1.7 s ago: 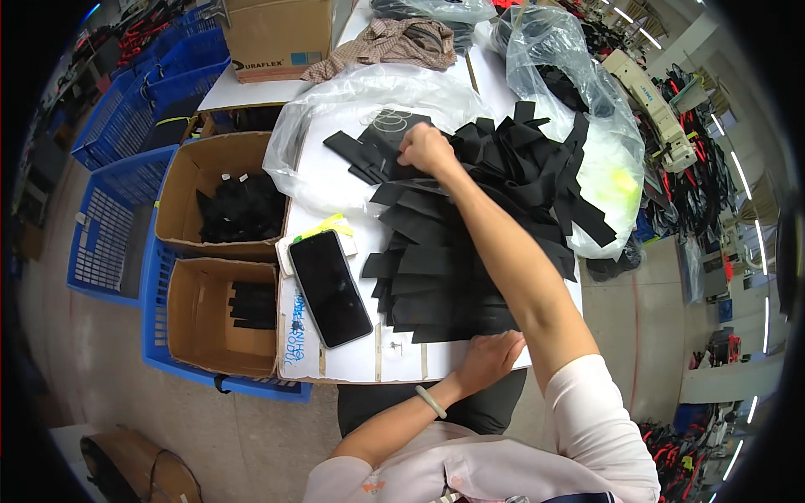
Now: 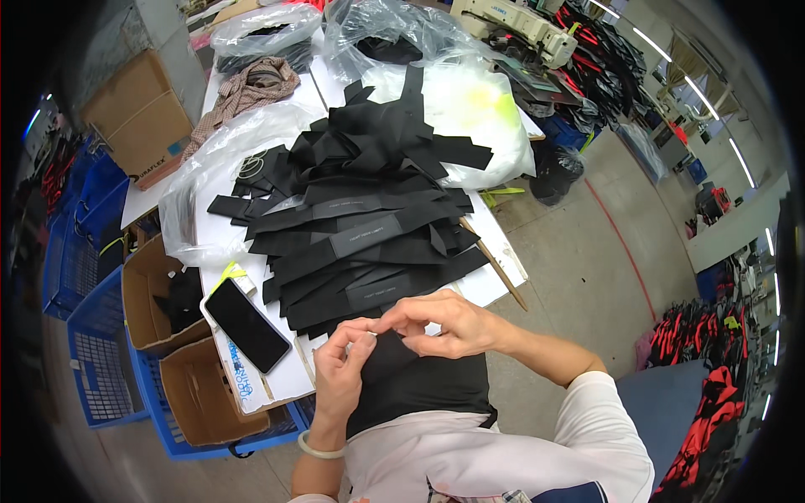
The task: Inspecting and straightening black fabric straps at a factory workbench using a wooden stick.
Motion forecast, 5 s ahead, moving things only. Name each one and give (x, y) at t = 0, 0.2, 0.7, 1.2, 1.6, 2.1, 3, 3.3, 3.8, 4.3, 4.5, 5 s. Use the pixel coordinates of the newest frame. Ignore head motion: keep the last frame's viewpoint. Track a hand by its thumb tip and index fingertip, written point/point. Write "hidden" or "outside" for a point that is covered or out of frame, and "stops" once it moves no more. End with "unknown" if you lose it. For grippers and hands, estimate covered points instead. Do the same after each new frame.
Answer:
small black fabric piece: (389, 340) (400, 334) (410, 310) (401, 325) (402, 263) (396, 275) (396, 278) (406, 286) (408, 293) (408, 284) (400, 287) (402, 280)
left hand: (371, 340)/(377, 341) (380, 335)/(380, 333) (420, 333)/(409, 309) (396, 338)/(397, 329) (392, 298)/(392, 295) (388, 297)/(398, 295) (398, 294)/(406, 297) (396, 294)/(402, 305) (391, 285)/(395, 296) (397, 298)/(401, 283) (388, 287)/(386, 288) (398, 296)/(399, 278)
right hand: (416, 339)/(386, 328) (421, 329)/(410, 323) (434, 322)/(425, 310) (411, 331)/(423, 337) (410, 298)/(413, 291) (424, 288)/(423, 271) (426, 302)/(419, 278) (424, 303)/(420, 278) (426, 286)/(421, 277) (417, 290)/(423, 281) (413, 299)/(422, 292) (403, 299)/(417, 283)

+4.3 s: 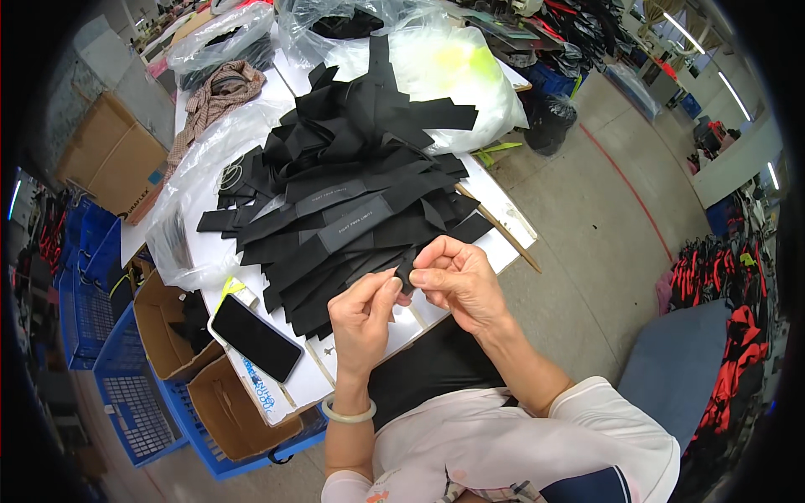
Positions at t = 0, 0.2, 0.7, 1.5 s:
small black fabric piece: (406, 270) (399, 274) (400, 266) (379, 258)
left hand: (397, 286)/(399, 270) (386, 276)/(385, 277) (399, 284)/(398, 263) (365, 280)/(373, 271)
right hand: (416, 275)/(422, 264) (415, 286)/(422, 276) (404, 286)/(416, 266) (409, 248)/(407, 225)

